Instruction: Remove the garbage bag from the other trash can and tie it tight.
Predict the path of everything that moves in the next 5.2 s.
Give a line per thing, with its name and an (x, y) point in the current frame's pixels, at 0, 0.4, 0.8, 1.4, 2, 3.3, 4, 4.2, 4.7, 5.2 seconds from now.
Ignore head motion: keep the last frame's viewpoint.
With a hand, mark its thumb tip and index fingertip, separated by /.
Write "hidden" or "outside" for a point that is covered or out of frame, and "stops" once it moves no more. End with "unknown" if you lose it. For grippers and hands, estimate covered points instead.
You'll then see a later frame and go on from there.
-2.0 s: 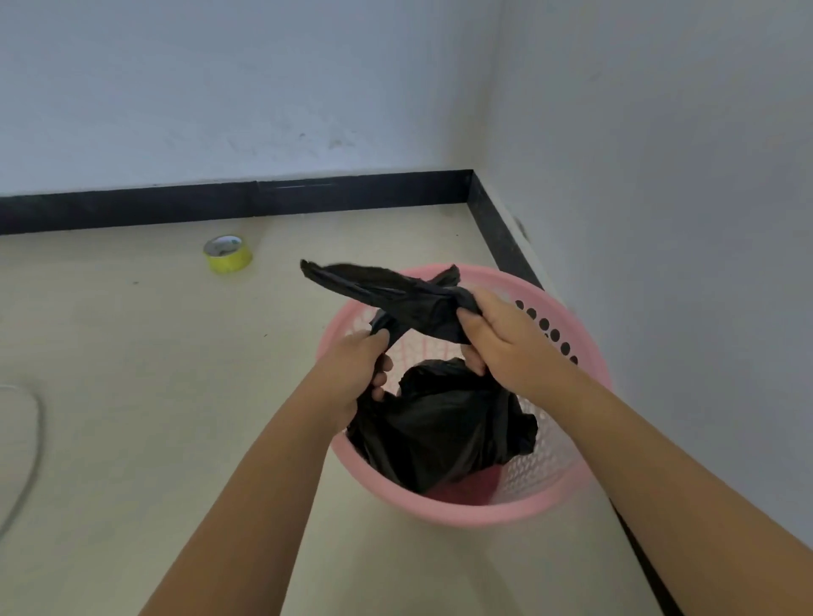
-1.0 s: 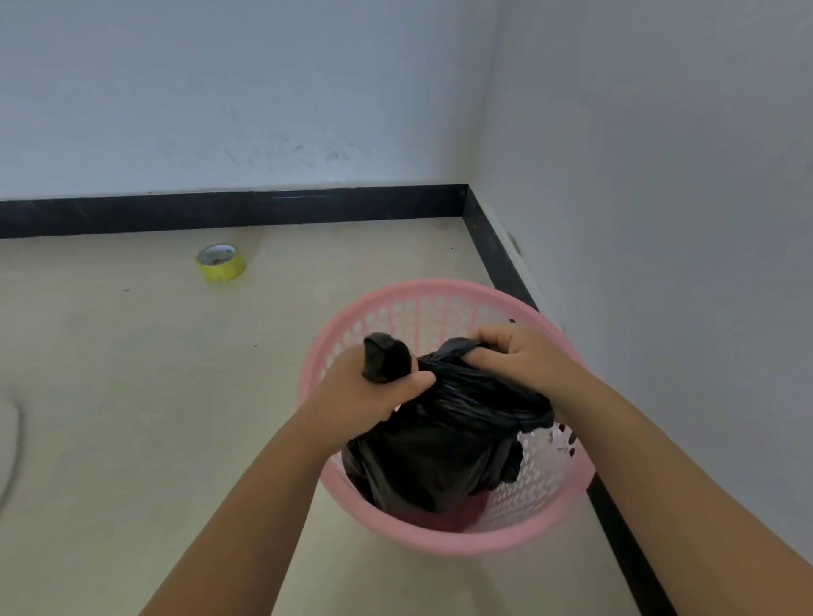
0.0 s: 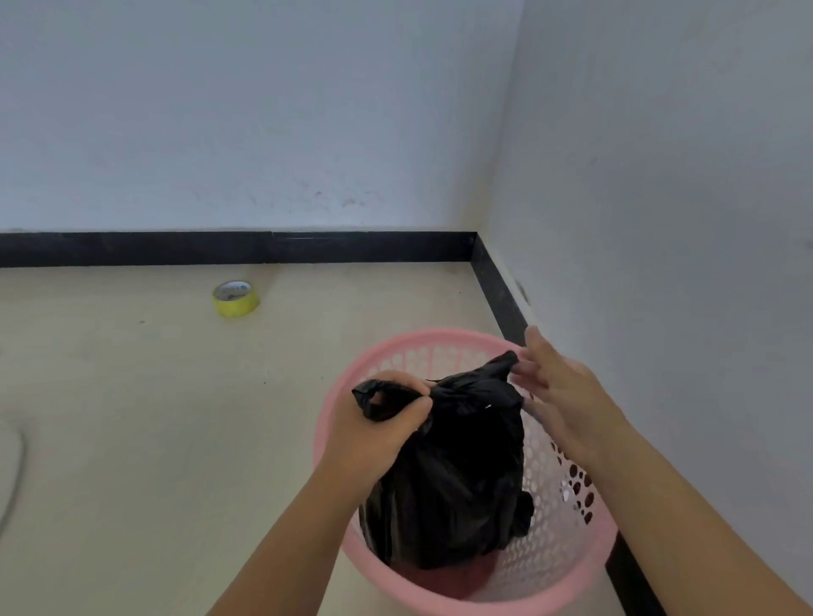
small filled black garbage bag: (447, 470) (457, 478) (459, 496) (440, 506) (445, 518) (438, 529) (436, 553) (431, 552) (443, 556) (439, 508)
left hand: (425, 399)/(433, 404) (438, 395)/(426, 426) (389, 364)/(370, 430) (304, 364)/(281, 401) (404, 457)/(389, 501) (435, 416)/(440, 443) (428, 472)/(444, 504) (439, 480)/(441, 469) (425, 503)/(457, 496) (449, 461)/(448, 449)
right hand: (517, 331)/(497, 346) (530, 333)/(538, 372) (553, 306)/(590, 375) (559, 328)/(602, 360) (451, 437)/(480, 498) (468, 435)/(456, 405) (453, 467)/(431, 447) (453, 492)/(472, 476) (470, 441)/(517, 467) (454, 498)/(471, 537)

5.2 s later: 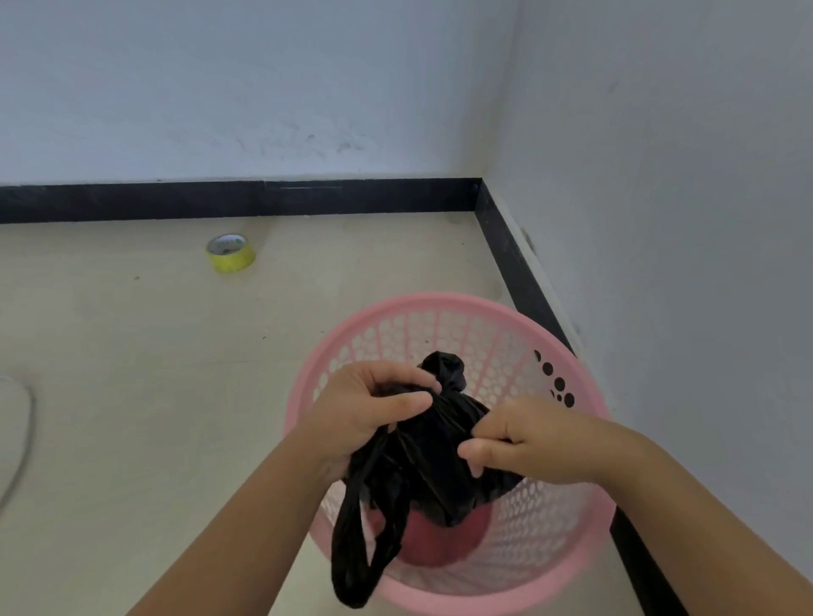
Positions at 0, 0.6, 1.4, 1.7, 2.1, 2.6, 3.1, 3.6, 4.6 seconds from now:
small filled black garbage bag: (434, 455) (444, 495) (423, 479) (429, 467) (440, 494) (439, 495) (457, 485) (459, 488) (483, 369)
left hand: (446, 409)/(444, 396) (433, 397)/(441, 400) (400, 383)/(424, 356) (417, 376)/(432, 316) (417, 422)/(416, 412) (421, 391)/(425, 392) (391, 416)/(374, 442) (382, 402)/(393, 377) (454, 311)/(450, 253)
right hand: (450, 445)/(467, 482) (444, 402)/(449, 415) (428, 409)/(457, 430) (438, 414)/(471, 432) (466, 437)/(495, 454) (444, 427)/(459, 428) (484, 397)/(512, 423) (500, 416)/(512, 419) (551, 366)/(581, 320)

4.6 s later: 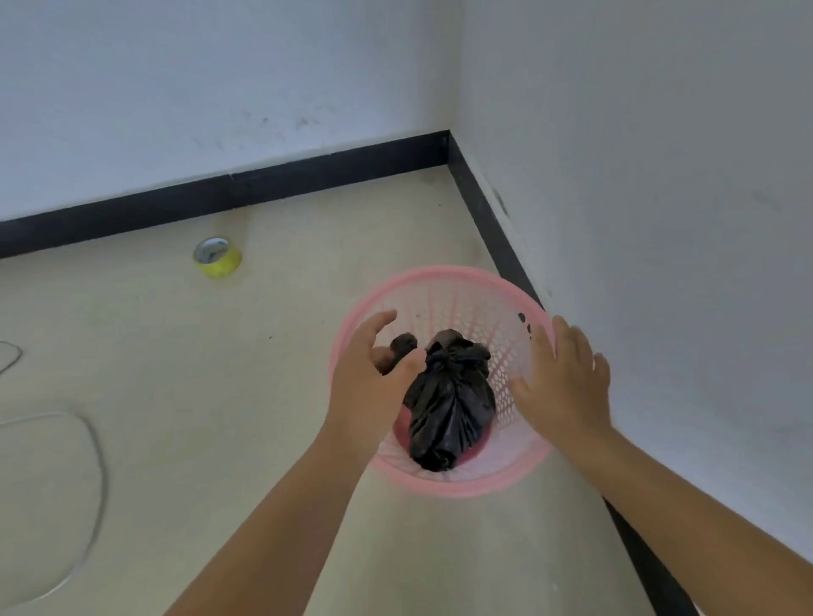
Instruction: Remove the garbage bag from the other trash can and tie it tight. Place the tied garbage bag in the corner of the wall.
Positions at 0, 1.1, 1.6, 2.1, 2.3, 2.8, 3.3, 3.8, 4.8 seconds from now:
small filled black garbage bag: (450, 401) hidden hidden hidden hidden hidden hidden outside outside

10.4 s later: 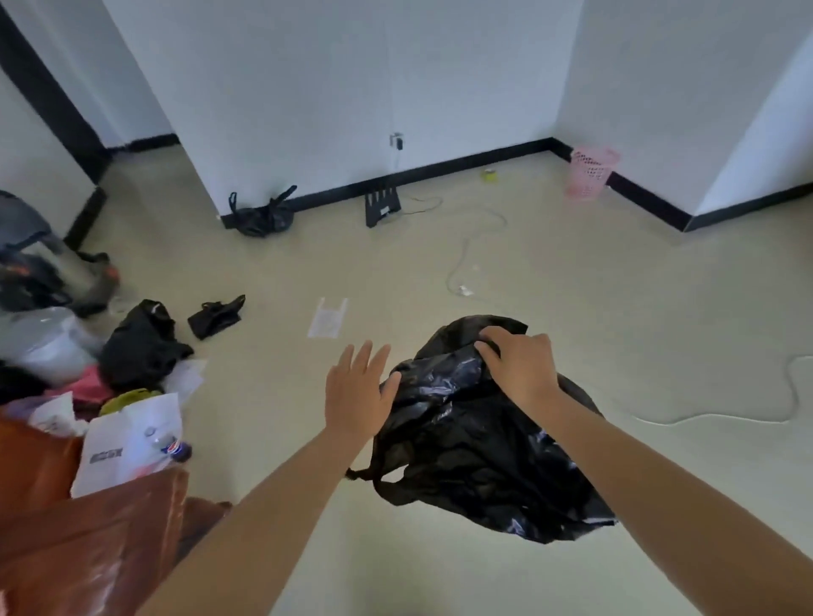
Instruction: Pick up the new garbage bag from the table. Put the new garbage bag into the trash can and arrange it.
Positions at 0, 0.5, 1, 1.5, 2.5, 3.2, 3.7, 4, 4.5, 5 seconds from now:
empty black garbage bag: (483, 438) (564, 277) (631, 189) (630, 127) (628, 71) (618, 94) (615, 101) (626, 105) (613, 134) (600, 167)
left hand: (395, 382)/(385, 376) (519, 202)/(510, 198) (583, 136)/(579, 128) (584, 91)/(580, 86) (604, 60)/(600, 72) (605, 76)/(608, 75) (609, 84)/(609, 87) (612, 96)/(605, 96) (593, 131)/(594, 136) (575, 152)/(574, 156)
right hand: (479, 331)/(481, 324) (592, 193)/(591, 198) (646, 123)/(648, 130) (641, 74)/(644, 81) (636, 39)/(636, 47) (619, 96)/(621, 106) (619, 102)/(621, 102) (643, 92)/(632, 94) (624, 115)/(619, 121) (594, 161)/(591, 159)

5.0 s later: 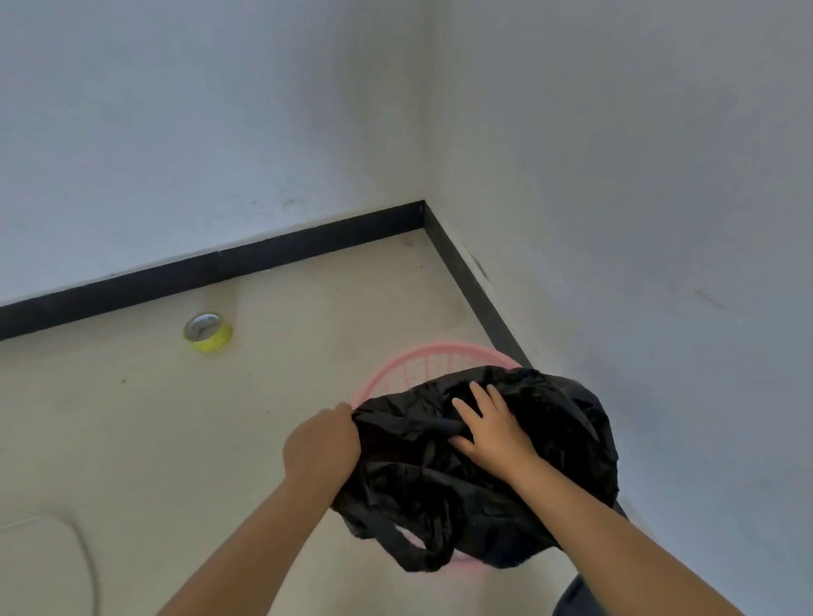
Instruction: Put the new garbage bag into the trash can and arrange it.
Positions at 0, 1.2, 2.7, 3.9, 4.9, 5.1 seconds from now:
empty black garbage bag: (473, 467) (409, 456) (444, 497) (443, 475) (450, 464) (441, 491)
left hand: (338, 410)/(341, 420) (339, 397)/(355, 401) (341, 611)/(393, 585) (313, 424)/(330, 433) (354, 366)/(347, 384) (346, 394)/(337, 420)
right hand: (447, 435)/(451, 395) (462, 379)/(448, 380) (560, 529)/(532, 515) (496, 414)/(508, 442) (534, 373)/(536, 391) (517, 402)/(524, 423)

